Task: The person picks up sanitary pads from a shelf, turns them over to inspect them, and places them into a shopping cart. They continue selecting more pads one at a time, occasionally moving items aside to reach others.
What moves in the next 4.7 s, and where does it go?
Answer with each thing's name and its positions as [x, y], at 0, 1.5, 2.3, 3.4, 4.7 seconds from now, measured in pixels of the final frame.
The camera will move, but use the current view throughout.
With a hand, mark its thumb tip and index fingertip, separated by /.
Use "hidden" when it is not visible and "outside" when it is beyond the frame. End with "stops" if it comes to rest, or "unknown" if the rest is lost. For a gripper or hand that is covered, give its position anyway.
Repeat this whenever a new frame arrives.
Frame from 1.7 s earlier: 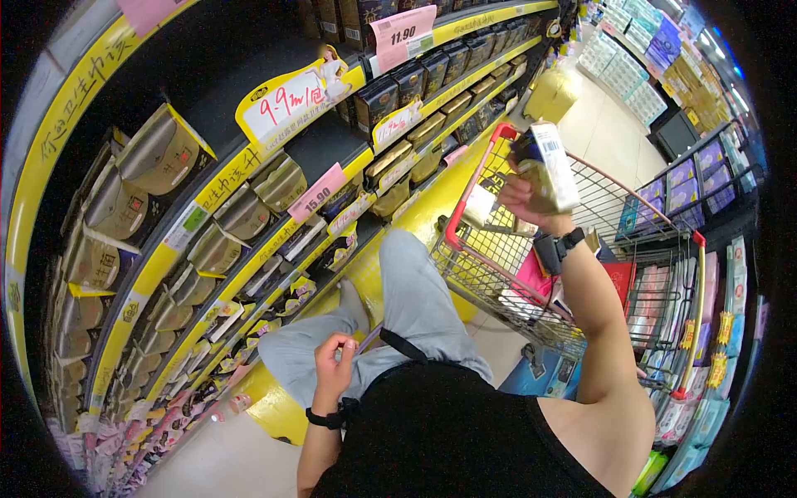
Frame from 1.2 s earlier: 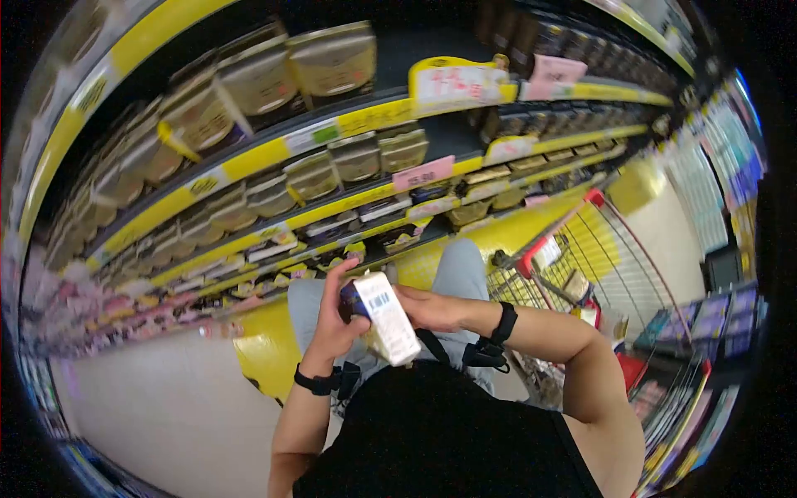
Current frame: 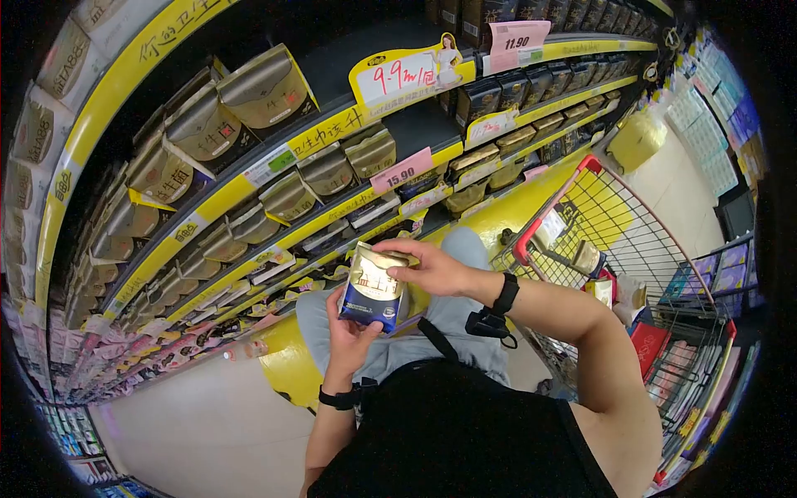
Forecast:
gold and navy sanitary pad pack: [374, 289] [300, 47] [267, 54] [222, 65] hidden
left hand: [383, 322]/[346, 285] [357, 332]/[345, 316] [367, 334]/[357, 317] [372, 336]/[366, 324] [400, 336]/[396, 327]
right hand: [390, 274]/[376, 251] [297, 46]/[279, 29] [235, 69]/[233, 28] [215, 157]/[173, 92] [650, 166]/[641, 173]

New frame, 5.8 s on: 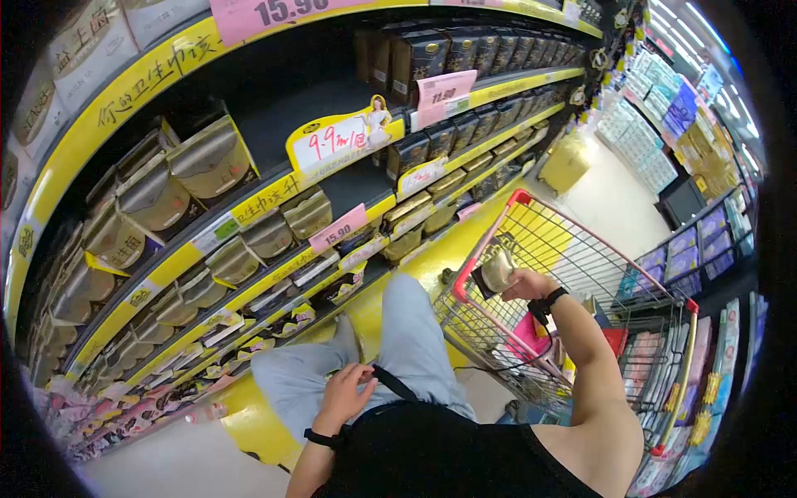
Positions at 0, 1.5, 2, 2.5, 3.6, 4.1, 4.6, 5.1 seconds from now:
gold sanitary pad pack: [494, 270] [331, 356] [301, 71] [231, 114] [195, 119] stops
left hand: [375, 382]/[371, 371] [337, 378]/[313, 356] [345, 386]/[342, 376] [333, 392]/[330, 383] [351, 385]/[345, 376] [397, 382]/[394, 373] [406, 381]/[403, 372] [404, 382]/[401, 373]
right hand: [510, 277]/[497, 281] [346, 363]/[322, 331] [325, 72]/[329, 36] [243, 109]/[232, 89] [453, 195]/[448, 198] [610, 249]/[606, 252] [535, 339]/[557, 306] [524, 339]/[544, 300]

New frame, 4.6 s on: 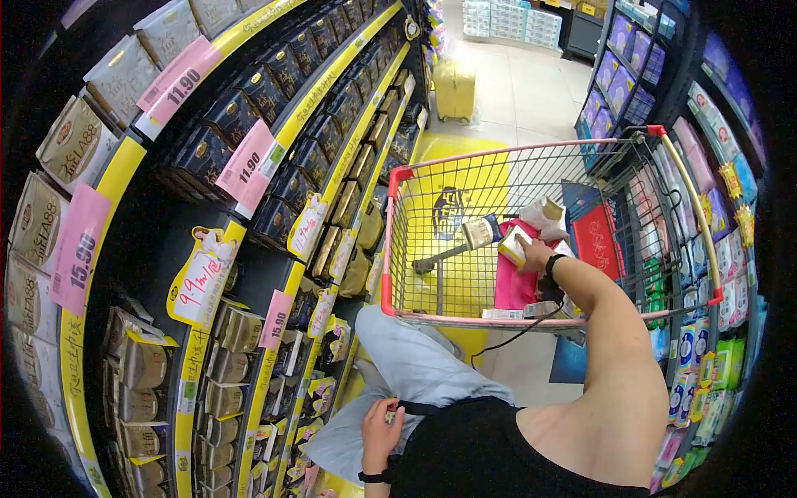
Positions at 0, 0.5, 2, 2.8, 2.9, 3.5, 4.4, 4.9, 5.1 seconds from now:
gold, black and yellow sanitary pad pack: [516, 247] [510, 256] [350, 429] [254, 268] [249, 269] [242, 280] [239, 286] stops
gold, black and yellow sanitary pad pack: [574, 289] [574, 289] [574, 289] [574, 289] [574, 289] [574, 289] [574, 289] [574, 289] [559, 275]
left hand: [402, 409]/[396, 402] [400, 411]/[394, 404] [351, 447]/[321, 436] [257, 284]/[231, 264] [252, 282]/[226, 265] [239, 286]/[219, 279] [381, 414]/[372, 402] [362, 418]/[353, 407] [370, 420]/[362, 410]
right hand: [519, 277]/[520, 232] [510, 283]/[503, 237] [354, 388]/[349, 401] [390, 357]/[386, 365] [387, 358]/[384, 367] [387, 359]/[382, 366] [397, 401]/[396, 400] [553, 254]/[564, 248] [569, 302]/[562, 272]

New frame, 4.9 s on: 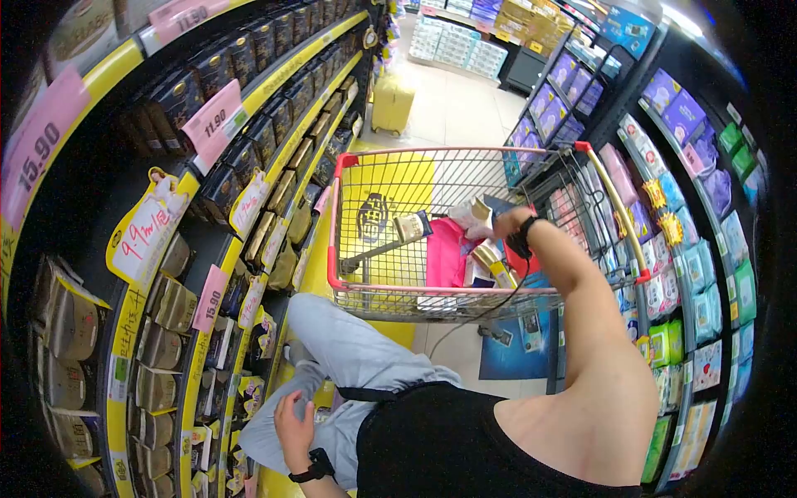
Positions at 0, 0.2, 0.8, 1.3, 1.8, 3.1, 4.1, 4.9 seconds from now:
gold, black and yellow sanitary pad pack: [504, 276] [491, 261] [448, 215] [271, 372] [274, 405] [87, 206] [52, 250] [71, 216]
left hand: [310, 405]/[298, 395] [318, 408]/[308, 398] [312, 406]/[304, 397] [300, 415]/[265, 390] [274, 423]/[251, 422] [300, 438]/[285, 430] [300, 427]/[288, 418] [309, 423]/[299, 416]
right hand: [486, 242]/[495, 239] [501, 288]/[491, 264] [458, 203]/[453, 191] [278, 359]/[254, 336] [292, 396]/[258, 373] [96, 212]/[90, 151] [50, 230]/[45, 217] [73, 199]/[65, 183]

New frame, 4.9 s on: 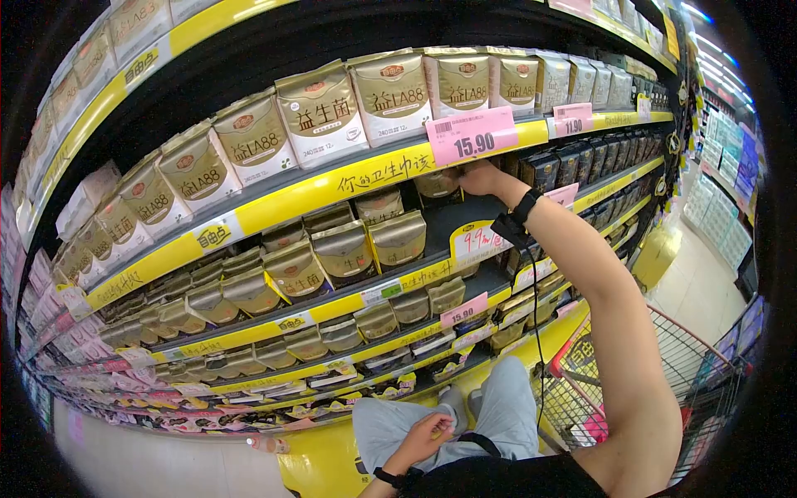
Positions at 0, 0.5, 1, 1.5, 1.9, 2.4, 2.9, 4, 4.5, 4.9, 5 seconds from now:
gold, black and yellow sanitary pad pack: [438, 184] hidden hidden hidden hidden hidden [450, 210] [442, 216] stops
left hand: [453, 430]/[451, 421] [449, 433]/[446, 424] [450, 431]/[451, 427] [448, 433]/[447, 432] [451, 433]/[447, 426] [452, 437]/[449, 430] [465, 444]/[461, 436] [460, 448]/[456, 439] [472, 443]/[472, 437] [481, 434]/[481, 427] [481, 436]/[481, 428]

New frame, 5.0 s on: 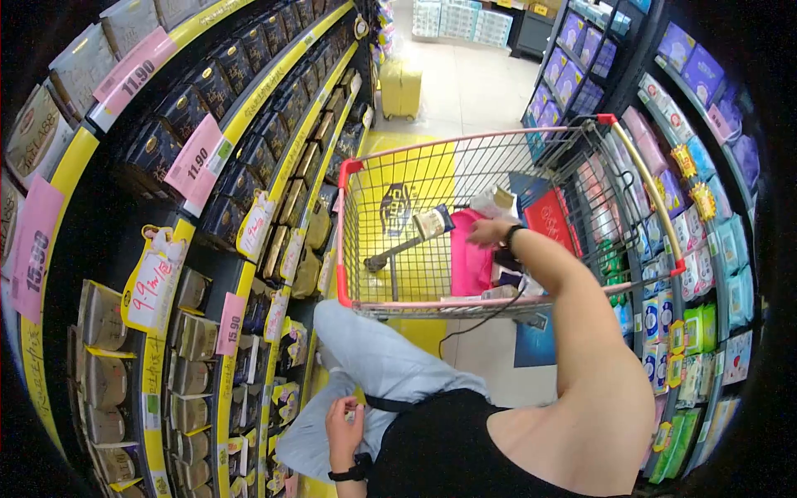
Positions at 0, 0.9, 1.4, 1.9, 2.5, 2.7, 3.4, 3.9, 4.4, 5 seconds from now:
gold and navy sanitary pad pack: [433, 223] [411, 227] [350, 301] [297, 414] [107, 245] [98, 233] [84, 295] [82, 305] hidden hidden
left hand: [361, 407]/[354, 401] [361, 395]/[354, 390] [348, 414]/[338, 404] [319, 435]/[282, 424] [316, 441]/[291, 433] [320, 446]/[298, 439] [329, 449]/[316, 441] [335, 450]/[324, 444] [335, 450]/[328, 446] [363, 398]/[355, 391]
right hand: [467, 242]/[472, 242] [414, 216]/[417, 218] [372, 323]/[344, 285] [296, 420]/[275, 386] [118, 237]/[99, 207] [106, 222]/[93, 199] [92, 274]/[80, 280] [89, 280]/[78, 276] [277, 130]/[256, 149] [503, 204]/[510, 181]

